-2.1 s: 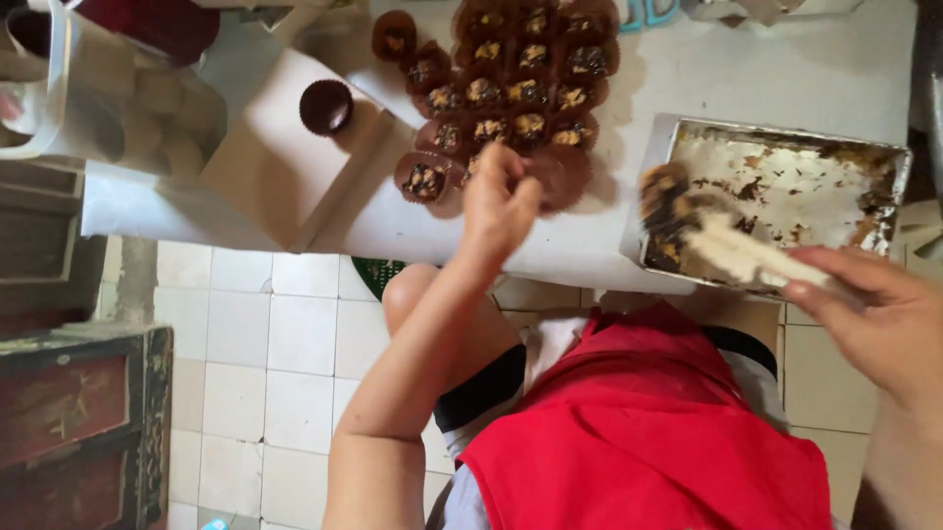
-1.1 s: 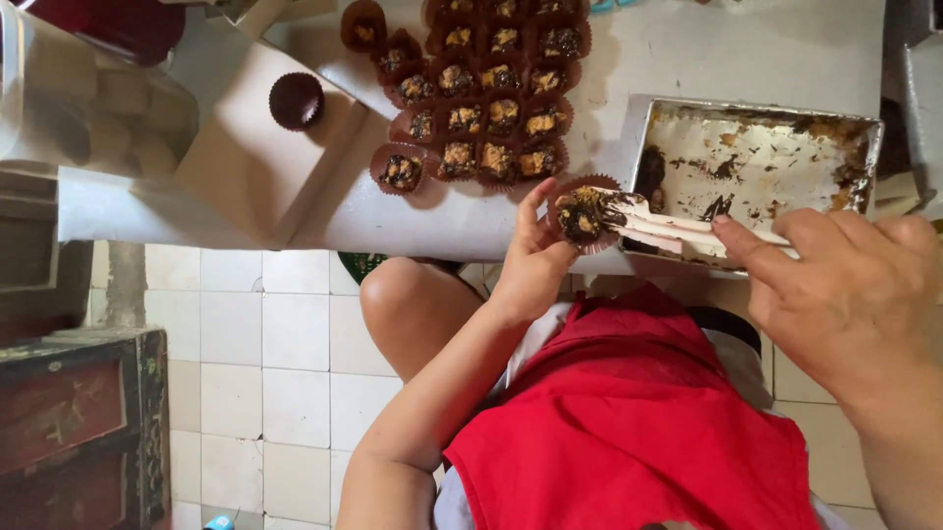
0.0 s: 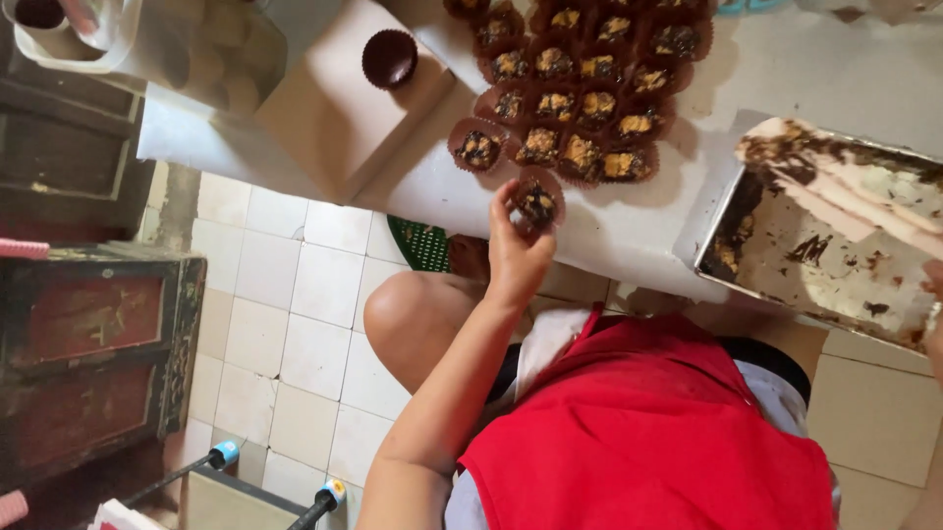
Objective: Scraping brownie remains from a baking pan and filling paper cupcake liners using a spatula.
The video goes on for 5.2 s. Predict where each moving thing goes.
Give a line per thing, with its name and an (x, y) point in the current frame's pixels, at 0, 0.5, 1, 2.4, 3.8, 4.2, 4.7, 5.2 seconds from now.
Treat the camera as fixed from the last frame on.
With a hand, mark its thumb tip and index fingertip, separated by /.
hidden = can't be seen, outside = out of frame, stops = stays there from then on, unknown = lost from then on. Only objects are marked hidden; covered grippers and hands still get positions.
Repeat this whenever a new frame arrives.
white spatula: hidden hidden (896, 246) (830, 229) (866, 262) (819, 234) (816, 243) (806, 239)
brown paper cupcake liner: (533, 205) (527, 206) (487, 160) (483, 177) stops
left hand: (549, 241)/(518, 185) (542, 229)/(485, 178) (501, 173)/(436, 132) (703, 254)/(705, 230) stops

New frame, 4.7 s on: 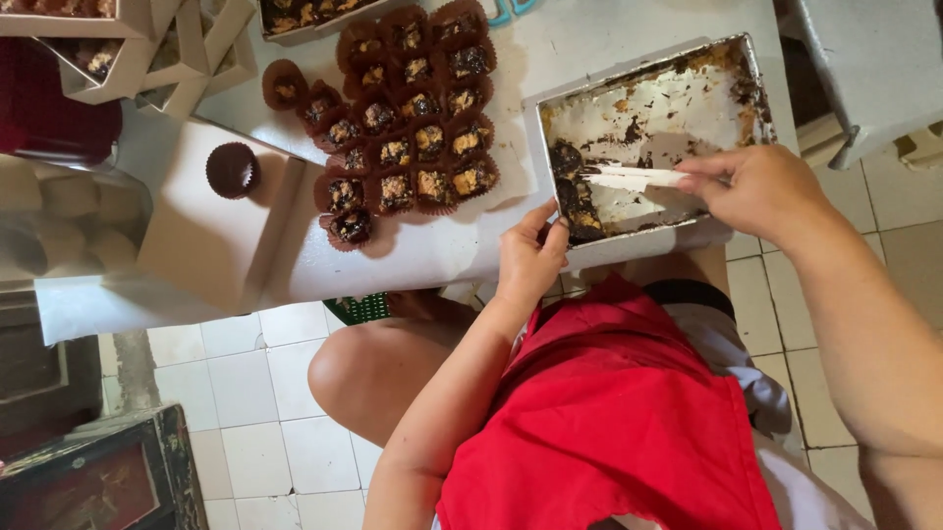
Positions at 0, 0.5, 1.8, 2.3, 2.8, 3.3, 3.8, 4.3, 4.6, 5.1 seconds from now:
white spatula: (637, 177) (628, 177) (684, 146) (690, 149) (664, 183) (642, 190) (640, 189) (638, 191) (641, 172) (665, 183)
brown paper cupcake liner: hidden hidden (241, 170) (226, 163) (515, 158) (557, 163) (558, 184) (564, 192) (547, 199) (427, 234)
left hand: (562, 224)/(558, 202) (563, 223)/(557, 202) (221, 164)/(185, 163) (196, 173)/(192, 175) (494, 179)/(480, 165) (534, 198)/(518, 173) (550, 216)/(524, 160) (549, 226)/(525, 167) (543, 234)/(532, 174) (451, 246)/(408, 221)
right hand: (675, 183)/(674, 171) (674, 188)/(667, 177) (735, 182)/(739, 156) (748, 185)/(752, 153) (728, 210)/(735, 177) (698, 204)/(702, 181) (714, 178)/(689, 191) (758, 203)/(685, 187) (722, 172)/(708, 168) unknown

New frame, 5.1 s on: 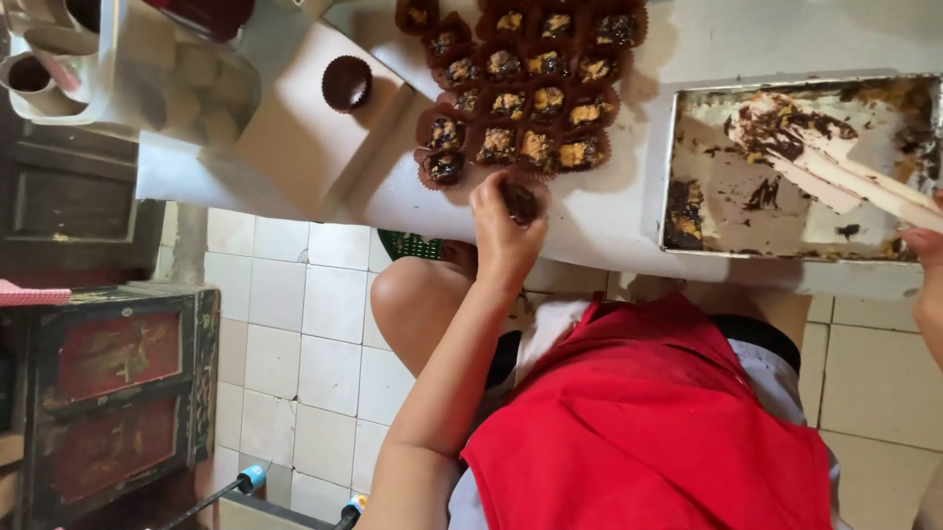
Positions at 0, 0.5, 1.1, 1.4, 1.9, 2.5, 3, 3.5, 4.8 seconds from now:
white spatula: (801, 215) (806, 230) (735, 223) (724, 209) (786, 203) (721, 221) (706, 252) (827, 235) (764, 188)
brown paper cupcake liner: (522, 197) (492, 180) stops
left hand: (540, 216)/(505, 178) (513, 183)/(465, 163) (652, 245)/(656, 214) stops

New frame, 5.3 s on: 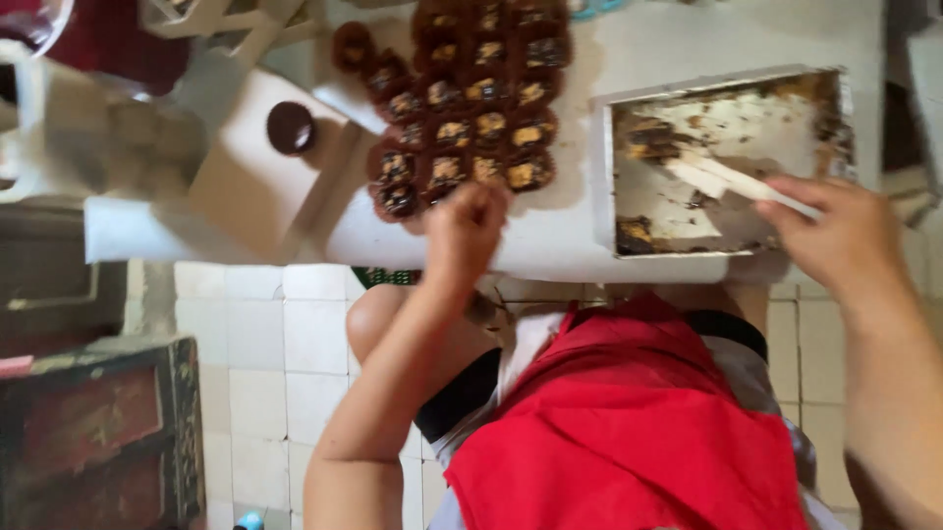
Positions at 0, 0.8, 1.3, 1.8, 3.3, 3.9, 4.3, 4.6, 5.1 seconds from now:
white spatula: (716, 177) (737, 175) (697, 222) (685, 212) hidden (688, 235) (638, 225) (635, 232) (690, 203)
brown paper cupcake liner: hidden (285, 124) (563, 165) (605, 187) (493, 221) (477, 218) stops
left hand: (493, 201)/(498, 188) (256, 136)/(252, 132) (536, 186)/(529, 171) (592, 221)/(574, 179) (513, 230)/(459, 188) (626, 270)/(600, 205) (605, 250)/(583, 194) (600, 247)/(589, 204) (609, 256)/(589, 204)
right hand: (762, 204)/(775, 178) (779, 216)/(796, 184) (747, 254)/(753, 216) (767, 228)/(752, 213) unknown

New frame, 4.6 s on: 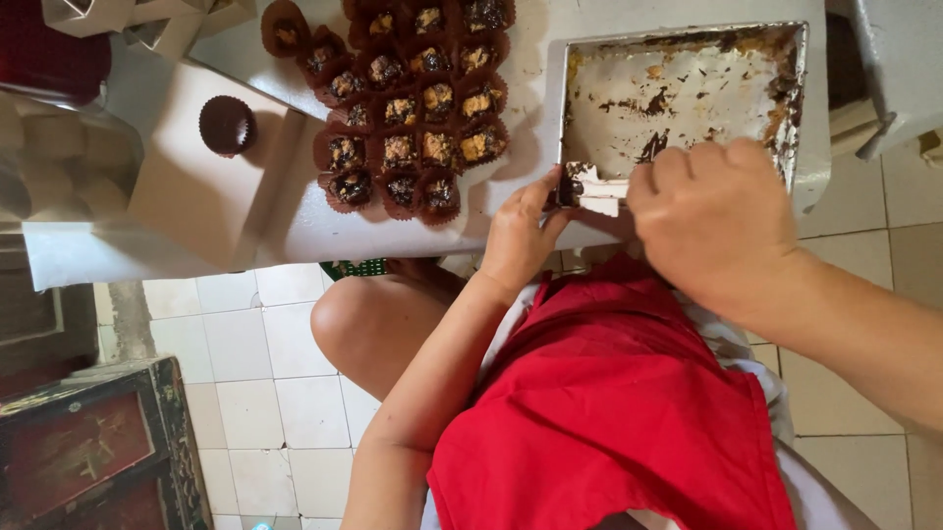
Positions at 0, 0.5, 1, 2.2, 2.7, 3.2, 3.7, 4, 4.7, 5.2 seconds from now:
white spatula: (601, 190) (656, 155) (693, 127) (682, 145) (657, 114) (650, 108) (675, 102) (724, 109) (716, 123) (655, 178)
brown paper cupcake liner: hidden hidden hidden hidden hidden hidden hidden hidden (230, 112) (548, 129)
left hand: (571, 212)/(555, 169) (581, 221)/(555, 169) (581, 213)/(558, 169) (584, 212)/(561, 171) (585, 211)/(562, 171) (548, 132)/(556, 98) (539, 81)/(562, 11) (248, 81)/(250, 74) (213, 118)/(207, 124) (520, 162)/(508, 153)
right hand: (675, 186)/(670, 205) (722, 158)/(736, 167) (762, 134)/(770, 122) (721, 161)/(732, 143) (696, 129)/(705, 109) (682, 128)/(692, 108) (716, 135)/(731, 109) (763, 140)/(777, 119) (756, 161)/(778, 131) (705, 207)/(713, 172)

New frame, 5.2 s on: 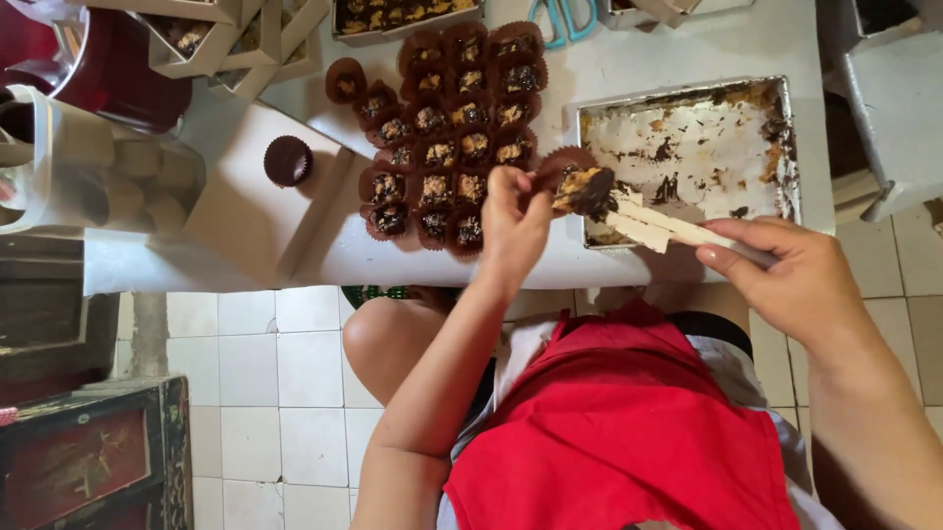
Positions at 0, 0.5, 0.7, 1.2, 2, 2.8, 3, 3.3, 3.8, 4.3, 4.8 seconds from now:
white spatula: (660, 224) (649, 216) (643, 218) (662, 193) (709, 219) (736, 281) (777, 292) (711, 244) (735, 308) (800, 290) (758, 275)
metal baking pan: (687, 162) (687, 162) (687, 162) (687, 162) (687, 162) (687, 162) (687, 162) (687, 159) (707, 180) (697, 181) (699, 183)
brown paper cupcake liner: (564, 177) (573, 201) (566, 211) (562, 215) (524, 213) (531, 226) stops
left hand: (539, 203)/(529, 195) (558, 236)/(543, 192) (556, 241)/(541, 196) (548, 257)/(540, 208) (564, 219)/(555, 203) (575, 211)/(573, 205) (574, 213)/(572, 204) (581, 210)/(578, 212) (587, 209)/(586, 187) (574, 177)/(578, 156) (570, 175)/(579, 152)
right hand: (705, 252)/(712, 221) (705, 228)/(704, 215) (699, 215)/(691, 222) (726, 202)/(732, 196) (748, 275)/(739, 271) (790, 331)/(783, 354) (836, 361)/(821, 354) (767, 285)/(764, 302) (808, 396)/(793, 332) (886, 321)/(862, 299) (825, 290)/(802, 273)

